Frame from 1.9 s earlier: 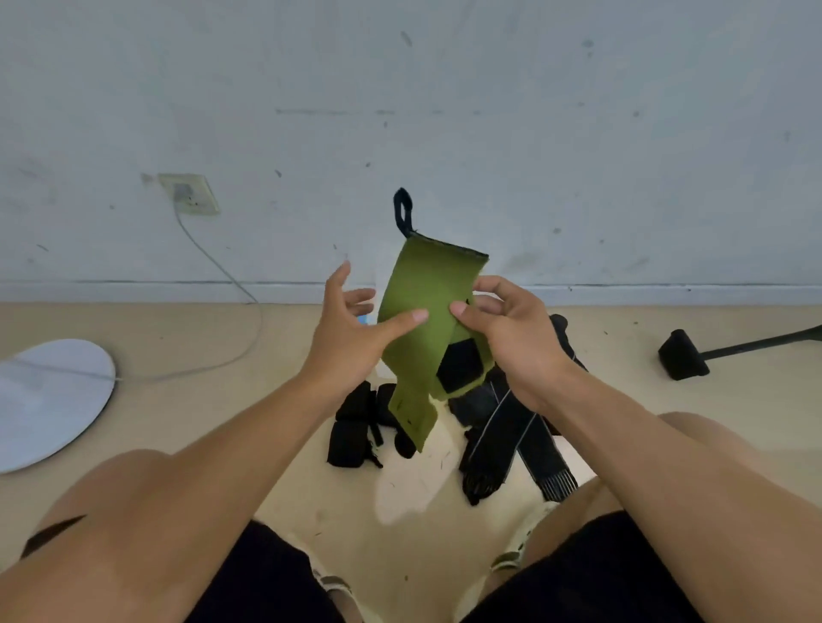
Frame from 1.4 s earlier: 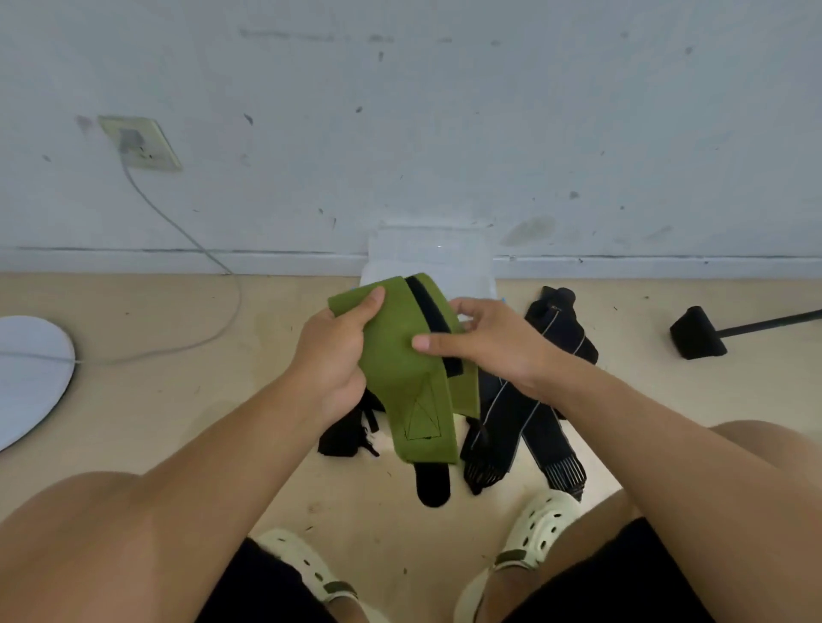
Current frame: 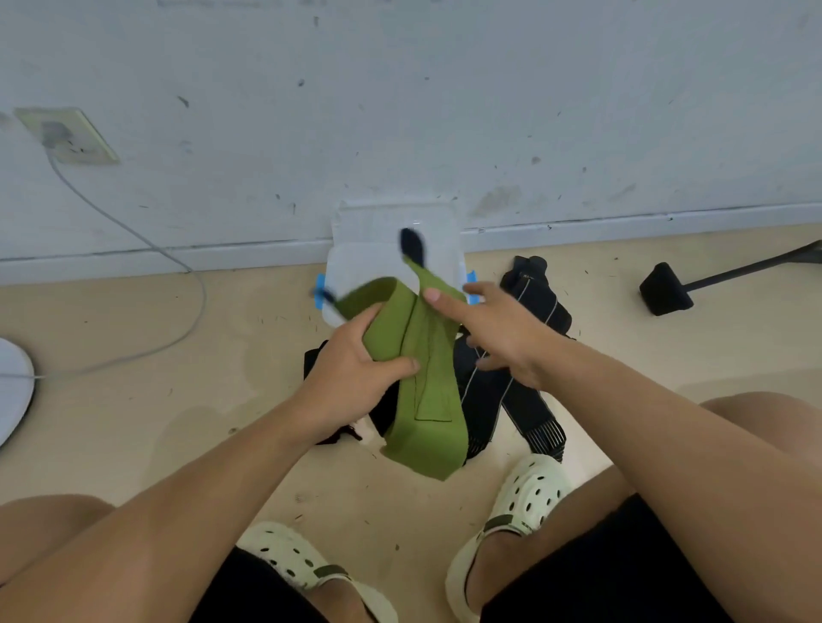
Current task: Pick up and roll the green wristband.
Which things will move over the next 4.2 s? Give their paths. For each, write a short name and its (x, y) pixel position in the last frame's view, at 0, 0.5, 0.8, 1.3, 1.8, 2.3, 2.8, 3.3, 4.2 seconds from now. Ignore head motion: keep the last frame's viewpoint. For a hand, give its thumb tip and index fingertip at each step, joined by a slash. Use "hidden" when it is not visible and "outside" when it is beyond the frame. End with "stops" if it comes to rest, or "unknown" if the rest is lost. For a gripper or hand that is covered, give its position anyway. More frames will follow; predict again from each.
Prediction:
green wristband with black velcro: (383, 324) (369, 353) (368, 343) (361, 312) (381, 324) (378, 369) (378, 333) (407, 378) (378, 381)
green wristband with black velcro: (430, 379) (427, 347) (424, 330) (459, 338) (453, 368) (430, 360) (472, 381) (474, 377) (447, 375)
left hand: (417, 363)/(418, 318) (364, 302)/(387, 298) (372, 315)/(382, 285) (346, 293)/(355, 283) (368, 298)/(381, 288) (381, 351)/(391, 374) (346, 328)/(309, 280) (387, 369)/(368, 277) (346, 316)/(343, 310)
right hand: (425, 291)/(459, 288) (398, 330)/(404, 306) (414, 300)/(409, 294) (454, 278)/(449, 281) (419, 288)/(424, 282) (394, 356)/(392, 345) (429, 315)/(431, 320) (430, 319)/(430, 327) (417, 386)/(401, 355)

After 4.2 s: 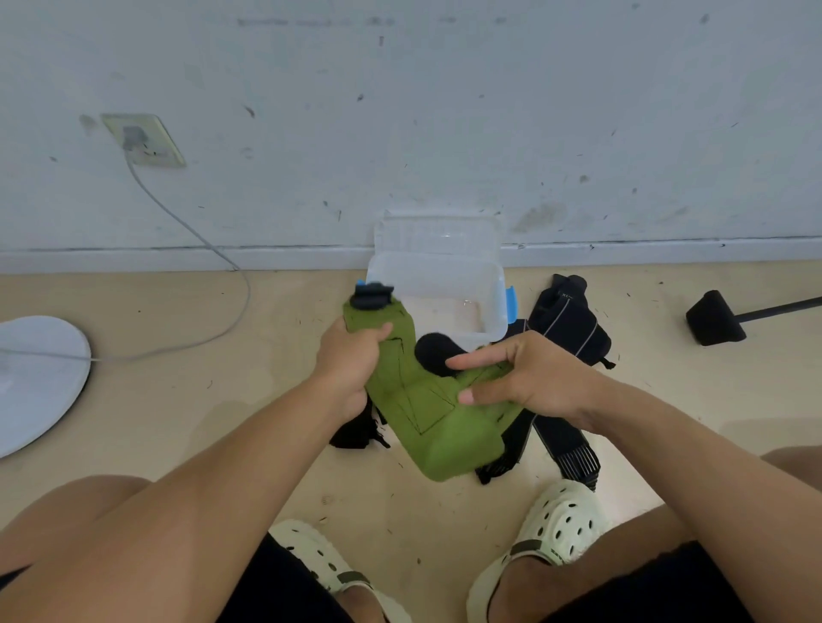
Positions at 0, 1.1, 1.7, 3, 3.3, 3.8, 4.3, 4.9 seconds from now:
green wristband with black velcro: (417, 392) (454, 346) (436, 372) (441, 387) (444, 391) (432, 391) (433, 373) (420, 367)
green wristband with black velcro: (492, 392) (488, 389) (500, 374) (502, 388) (500, 390) (507, 357) (512, 376) (458, 418)
left hand: (391, 325)/(387, 318) (446, 366)/(449, 292) (460, 342)/(439, 338) (443, 360)/(436, 307) (446, 363)/(437, 307) (455, 382)/(459, 366) (439, 320)/(423, 299) (427, 318)/(384, 271)
right hand: (461, 401)/(446, 368) (472, 338)/(469, 337) (470, 344)/(471, 331) (459, 367)/(455, 357) (468, 358)/(464, 369) (480, 317)/(482, 326) (515, 305)/(539, 257) (473, 372)/(449, 336)

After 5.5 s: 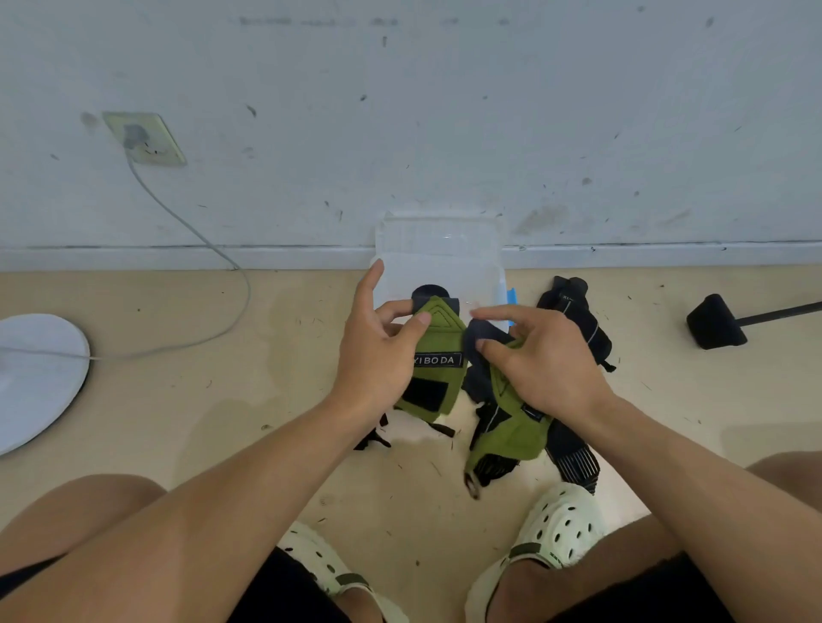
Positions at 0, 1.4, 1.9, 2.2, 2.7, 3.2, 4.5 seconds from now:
green wristband with black velcro: (433, 360) (436, 355) (433, 343) (450, 345) (426, 360) (409, 327) (402, 301)
green wristband with black velcro: (511, 411) (507, 429) (513, 427) (519, 401) (522, 425) (511, 404) (467, 396)
left hand: (421, 311)/(378, 259) (428, 300)/(396, 274) (415, 309)/(417, 308) (464, 343)/(453, 311) (436, 325)/(439, 319) (397, 319)/(389, 292) (439, 344)/(414, 294)
right hand: (481, 334)/(473, 305) (454, 356)/(470, 382) (465, 341)/(459, 341) (486, 312)/(473, 322) (461, 348)/(460, 366) (469, 327)/(465, 324) (453, 362)/(471, 346)

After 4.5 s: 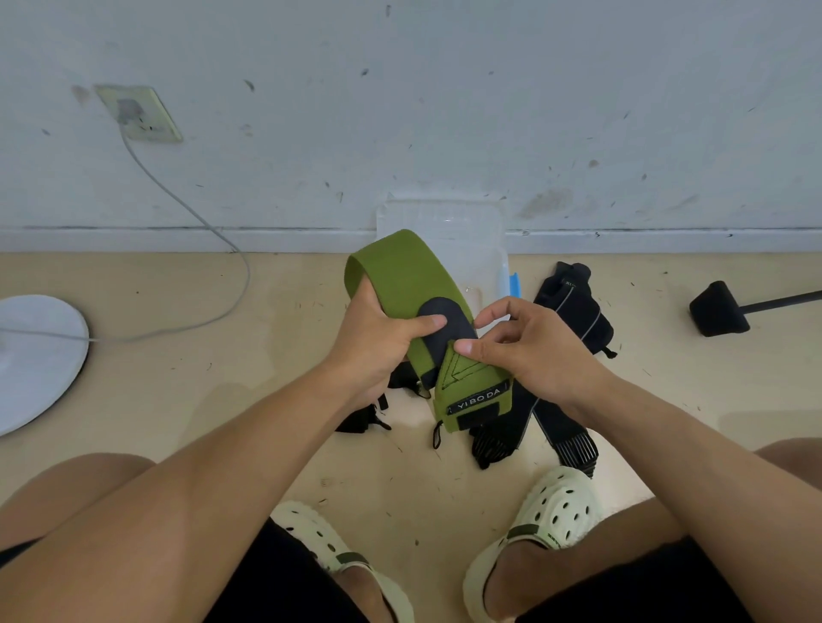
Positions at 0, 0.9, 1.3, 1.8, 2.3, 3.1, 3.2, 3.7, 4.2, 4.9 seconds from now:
green wristband with black velcro: (405, 283) (426, 293) (434, 304) (456, 345) (450, 367) (493, 421) (480, 391) (553, 397) (475, 413) (455, 400)
green wristband with black velcro: (469, 379) (441, 388) (433, 394) (436, 424) (419, 456) (458, 515) (456, 505) (466, 566) (473, 608) (446, 570)
left hand: (442, 326)/(417, 275) (452, 327)/(437, 286) (433, 289)/(446, 285) (463, 314)/(469, 319) (380, 337)/(384, 345) (457, 410)/(438, 401) (442, 380)/(426, 372) (520, 354)/(514, 397) (472, 370)/(500, 338) (439, 350)/(477, 321)
right hand: (456, 344)/(474, 329) (456, 325)/(465, 358) (453, 341)/(470, 376) (495, 312)/(476, 285) (503, 336)/(511, 374) (526, 434)/(535, 420) (546, 431)/(538, 405) (530, 399)/(550, 376) (504, 409)/(496, 319) (477, 307)/(492, 311)

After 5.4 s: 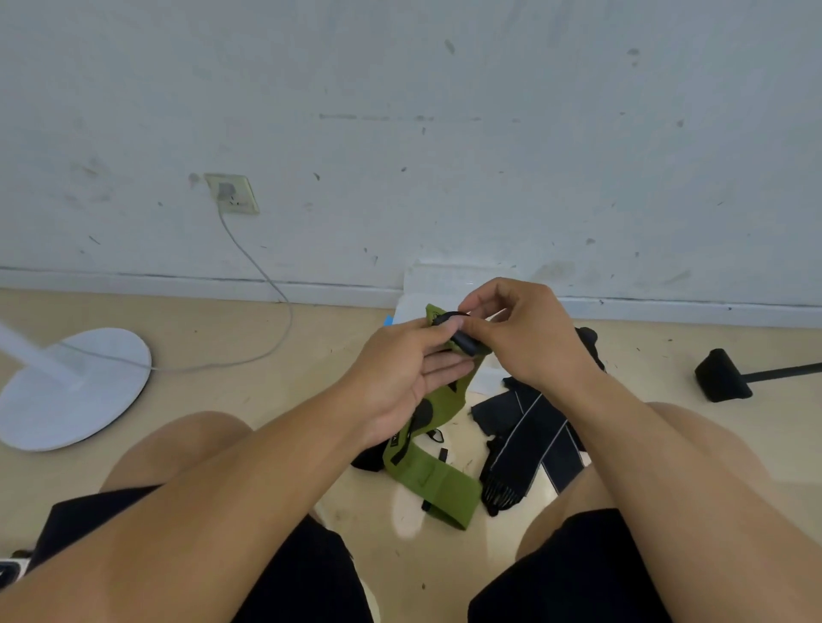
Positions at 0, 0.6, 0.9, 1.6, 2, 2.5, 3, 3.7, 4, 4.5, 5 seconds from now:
green wristband with black velcro: (446, 379) (441, 385) (430, 372) (436, 369) (434, 359) (447, 372) (438, 359) (444, 364) (438, 357) (441, 355) (451, 359)
green wristband with black velcro: (437, 483) (445, 480) (441, 482) (440, 485) (437, 480) (444, 493) (442, 490) (446, 496) (441, 491) (446, 489) (448, 498)
left hand: (455, 327)/(472, 328) (448, 324)/(458, 309) (432, 312)/(432, 298) (429, 306)/(437, 304) (438, 328)/(436, 297) (444, 303)/(445, 324) (434, 330)/(433, 295) (435, 289)/(440, 296) (430, 304)/(438, 302) (442, 313)/(434, 297) (445, 286)/(456, 305)
right hand: (451, 317)/(462, 312) (441, 349)/(454, 320) (440, 321)/(462, 317) (463, 311)/(450, 297) (453, 327)/(452, 299) (450, 341)/(450, 311) (445, 319)/(439, 305) (450, 321)/(456, 305) (451, 330)/(455, 298) (453, 310)/(453, 286) (451, 326)/(462, 289)

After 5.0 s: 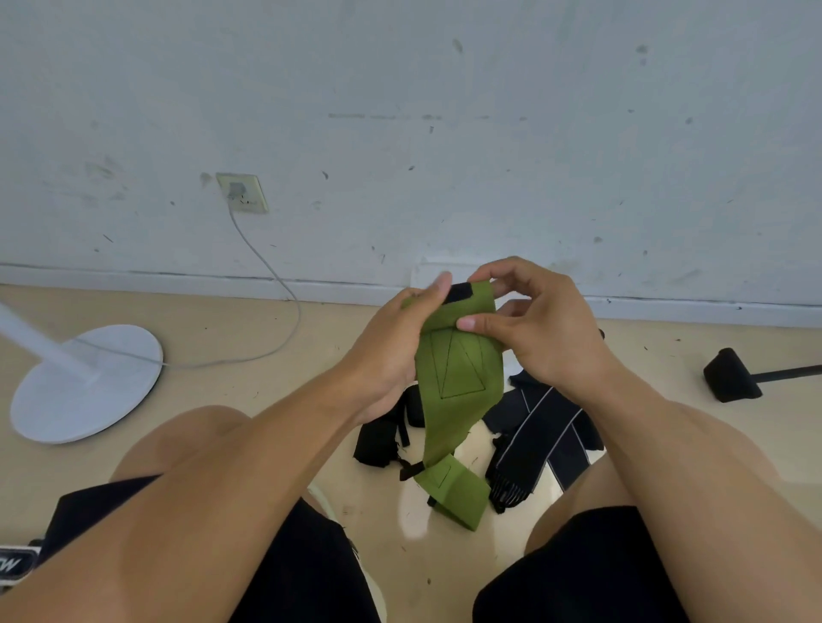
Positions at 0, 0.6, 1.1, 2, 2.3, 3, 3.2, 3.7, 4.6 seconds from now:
green wristband with black velcro: (459, 353) (447, 350) (446, 343) (457, 338) (454, 338) (455, 336) (449, 326) (453, 326) (447, 311)
green wristband with black velcro: (455, 489) (457, 483) (455, 481) (453, 476) (444, 463) (441, 453) (439, 443) (442, 447) (440, 429)
left hand: (453, 281)/(463, 301) (434, 322)/(438, 294) (446, 311)/(441, 292) (463, 316)/(448, 283) (465, 328)/(458, 289) (459, 295)/(458, 294) (456, 313)/(447, 281) (464, 332)/(455, 281) (459, 301)/(444, 267)
right hand: (459, 321)/(470, 285) (463, 318)/(466, 278) (460, 311)/(462, 265) (474, 314)/(479, 276) (471, 325)/(467, 293) (476, 328)/(474, 288) (472, 309)/(476, 272) (472, 309)/(468, 286) (466, 310)/(471, 261)

